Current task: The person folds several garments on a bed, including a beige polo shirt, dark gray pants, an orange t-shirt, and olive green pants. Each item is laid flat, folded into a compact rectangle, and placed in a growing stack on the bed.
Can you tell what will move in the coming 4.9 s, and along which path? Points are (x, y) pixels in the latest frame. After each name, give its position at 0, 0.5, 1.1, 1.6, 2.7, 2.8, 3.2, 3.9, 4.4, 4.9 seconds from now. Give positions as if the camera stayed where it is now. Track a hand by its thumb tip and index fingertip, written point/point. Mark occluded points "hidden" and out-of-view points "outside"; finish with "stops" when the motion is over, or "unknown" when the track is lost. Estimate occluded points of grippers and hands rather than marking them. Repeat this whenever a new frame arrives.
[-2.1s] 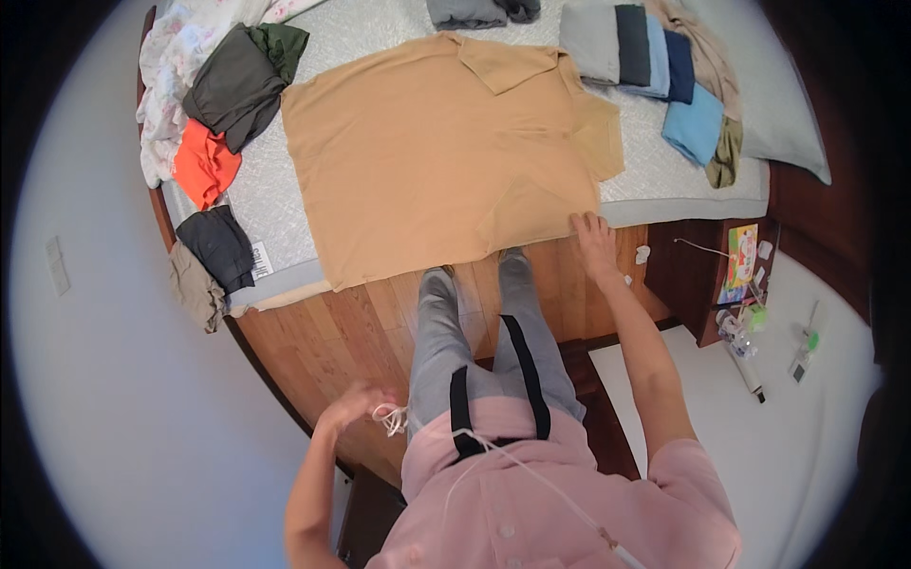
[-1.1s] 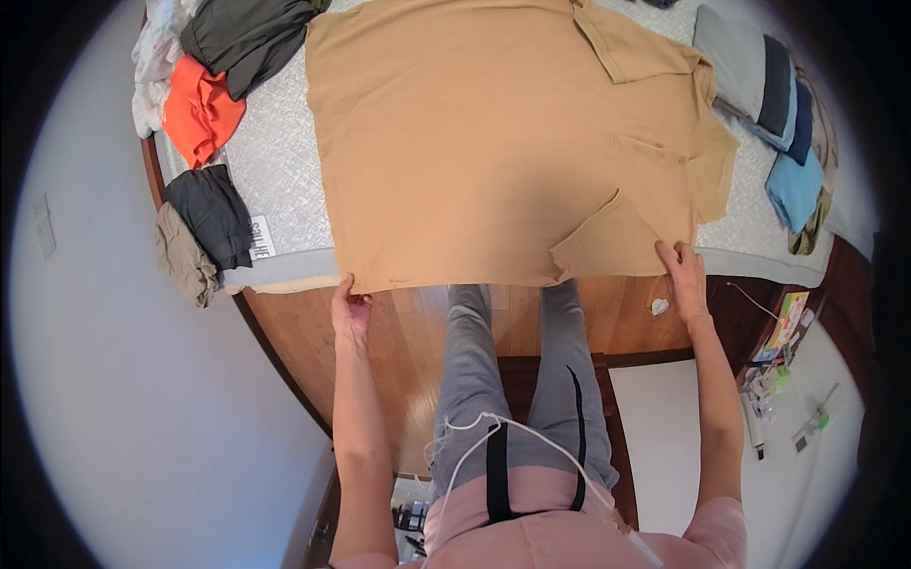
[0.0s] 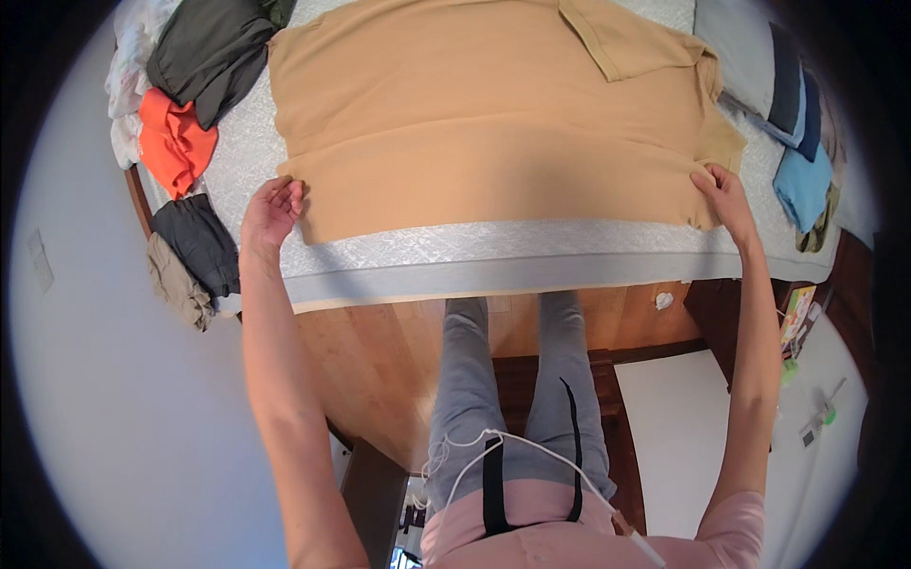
beige polo shirt: (491, 114) (518, 118) (508, 132) (510, 173) (535, 166) (534, 169) (525, 173) (506, 173) (495, 169) (503, 174)
left hand: (275, 175)/(289, 178) (302, 240)/(306, 248) (301, 246)/(297, 242) (327, 244)/(331, 214) (358, 202)/(356, 159) (450, 221)/(465, 180) (484, 222)/(495, 184) (389, 251)/(377, 230) (306, 245)/(273, 226) (322, 103)/(329, 82)
right hand: (692, 174)/(694, 182) (697, 241)/(696, 250) (719, 233)/(721, 240) (687, 248)/(695, 227) (700, 184)/(705, 161) (704, 190)/(709, 174) (721, 181)/(726, 181) (583, 281)/(567, 259) (599, 219)/(607, 182) (693, 127)/(693, 102)

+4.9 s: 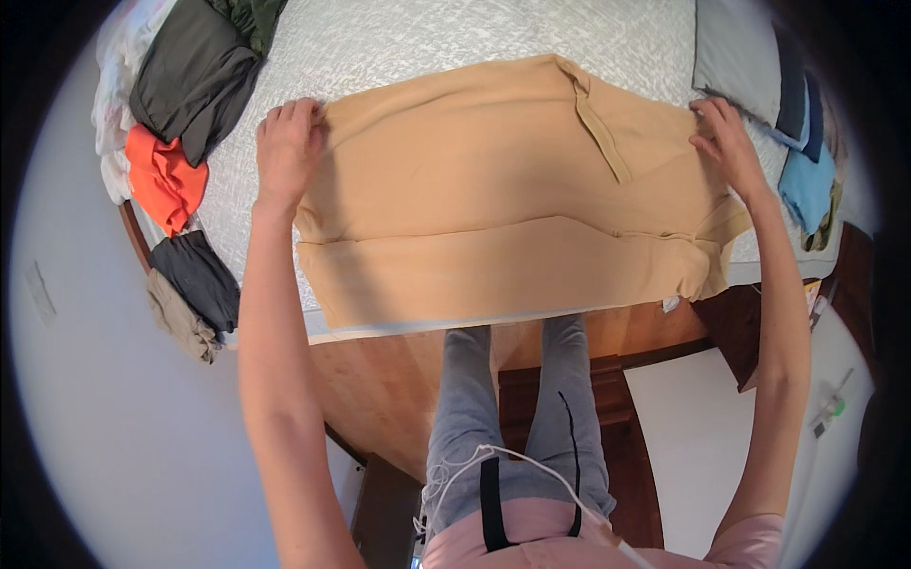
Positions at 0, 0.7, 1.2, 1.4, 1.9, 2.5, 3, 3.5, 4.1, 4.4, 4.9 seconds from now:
beige polo shirt: (505, 196) (522, 194) (512, 255) (512, 251) (559, 247) (587, 243) (572, 242) (566, 250) (438, 260) (445, 252) (465, 250)
left hand: (312, 133)/(318, 111) (279, 139)/(282, 124) (338, 297)/(345, 289) (331, 300)/(336, 287) (446, 276)/(445, 239) (558, 272)/(566, 223) (689, 275)/(707, 237) (704, 270)/(714, 243) (358, 289)/(362, 265) (393, 294)/(393, 273) (439, 286)/(432, 278)
right hand: (698, 135)/(697, 109) (717, 148)/(714, 140) (699, 274)/(691, 256) (701, 271)/(693, 254) (612, 266)/(613, 234) (699, 254)/(728, 250) (713, 256)/(715, 252) (645, 326)/(653, 301) (490, 275)/(500, 245) (515, 276)/(529, 242) (534, 272)/(554, 236)

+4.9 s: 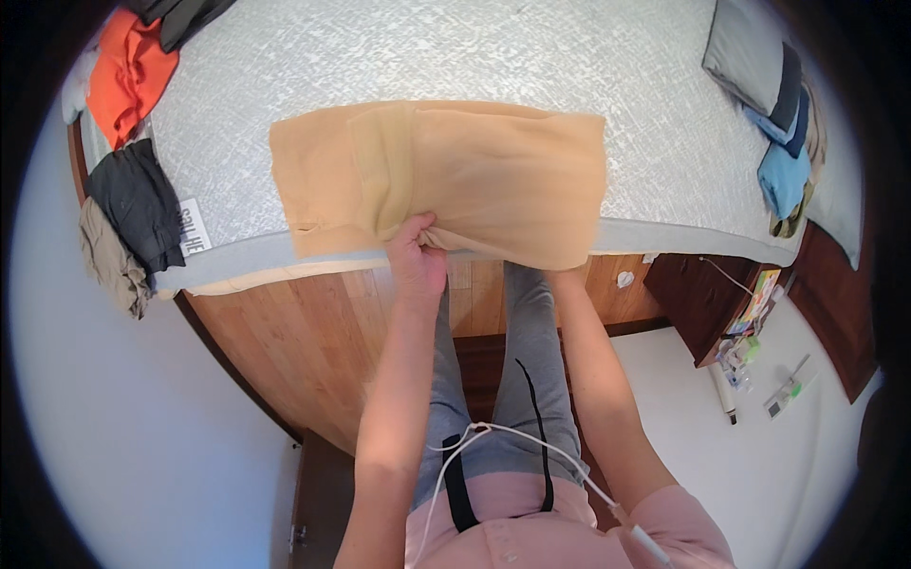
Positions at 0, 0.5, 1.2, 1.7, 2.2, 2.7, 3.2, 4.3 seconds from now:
beige polo shirt: (455, 178) (452, 180) (450, 177) (441, 180) (437, 175) (440, 176) (440, 179) (500, 175)
left hand: (424, 212)/(417, 203) (362, 189)/(344, 181) (362, 127)/(348, 149) (358, 188)/(348, 208) (426, 230)/(424, 229) (388, 194)/(374, 198) (360, 191)/(315, 173) (476, 201)/(464, 136)
right hand: (526, 211)/(549, 178) (511, 308)/(501, 281) (519, 178)/(547, 128) (492, 193)/(518, 135) (461, 238)/(450, 184) (457, 234)/(445, 184) (397, 193)/(391, 134) (464, 192)/(451, 159)

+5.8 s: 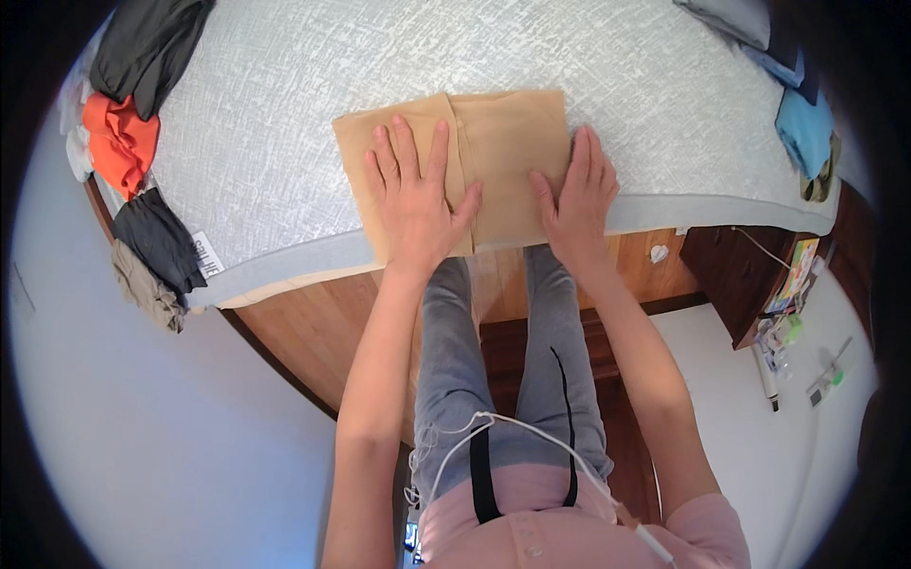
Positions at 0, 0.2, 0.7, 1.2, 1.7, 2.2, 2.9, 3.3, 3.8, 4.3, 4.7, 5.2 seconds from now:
beige polo shirt: (458, 171) (480, 166) (503, 161) (440, 163) (399, 175) (394, 177) (354, 192) (411, 183) (413, 189) (279, 218) (228, 226) (197, 236)
left hand: (462, 178)/(440, 124) (478, 170)/(467, 119) (466, 167)/(463, 121) (457, 177)/(448, 129) (444, 179)/(432, 169) (401, 172)/(392, 151) (403, 181)/(396, 164) (417, 256)/(405, 263) (433, 269)/(430, 276) (450, 249)/(438, 247) (392, 156)/(386, 143) (439, 226)/(424, 223)
right hand: (536, 170)/(582, 128) (532, 163)/(568, 140) (513, 177)/(516, 151) (461, 188)/(470, 137) (470, 194)/(489, 140) (442, 214)/(464, 143) (416, 184)/(419, 166) (391, 190)/(399, 151) (392, 217)/(383, 195) (452, 217)/(423, 206) (444, 201)/(415, 198) (430, 208)/(395, 199)

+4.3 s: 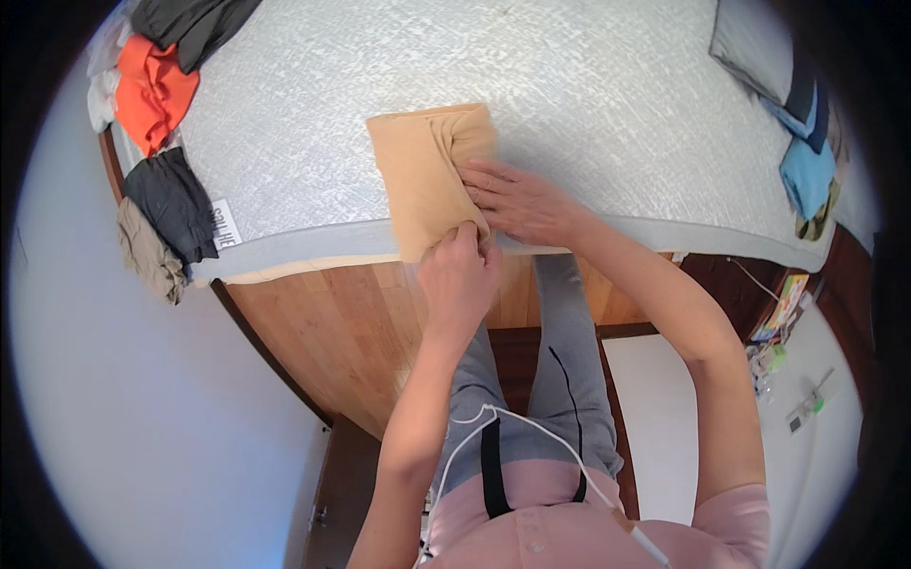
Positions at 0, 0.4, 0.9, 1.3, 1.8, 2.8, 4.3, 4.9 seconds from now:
beige polo shirt: (434, 178) (437, 180) (435, 176) (423, 180) (413, 180) (728, 18) (734, 28) (734, 28)
dark gray shorts: (171, 203) (171, 203) (171, 203) (171, 203) (171, 203) (171, 203) (165, 217) (124, 354)
left hand: (483, 248)/(473, 244) (447, 152)/(445, 139) (478, 225)/(466, 220) (494, 251)/(483, 253) (480, 255)/(473, 248) (243, 238)/(206, 245) (188, 266)/(200, 254) (235, 354)/(189, 318)
right hand: (487, 218)/(462, 205) (481, 202)/(455, 196) (467, 207)/(436, 193) (438, 219)/(412, 195) (420, 202)/(451, 162) (734, 52)/(751, 28) (209, 189)/(218, 178) (146, 336)/(163, 289)

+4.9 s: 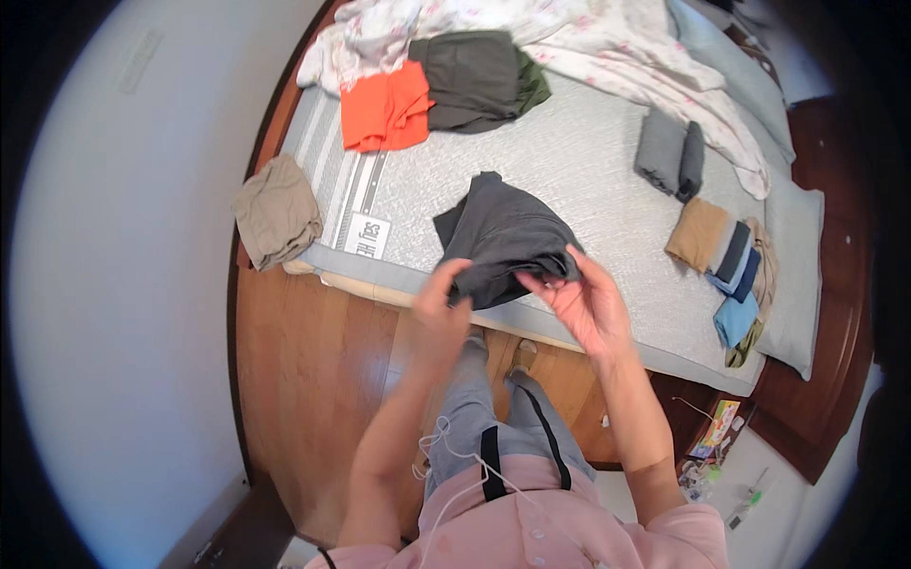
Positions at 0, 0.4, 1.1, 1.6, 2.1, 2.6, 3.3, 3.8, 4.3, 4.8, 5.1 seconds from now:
dark gray shorts: (505, 242) (579, 529) outside outside outside outside outside outside outside outside outside
left hand: (470, 296)/(464, 262) (458, 523)/(479, 535) (170, 566)/outside (187, 542)/(173, 542) outside outside/(260, 568) (281, 565)/(255, 544) (273, 545)/(269, 540) (290, 539)/(290, 538) (275, 494)/(273, 495) outside
right hand: (575, 247)/(560, 242) (603, 444)/(670, 315) unknown

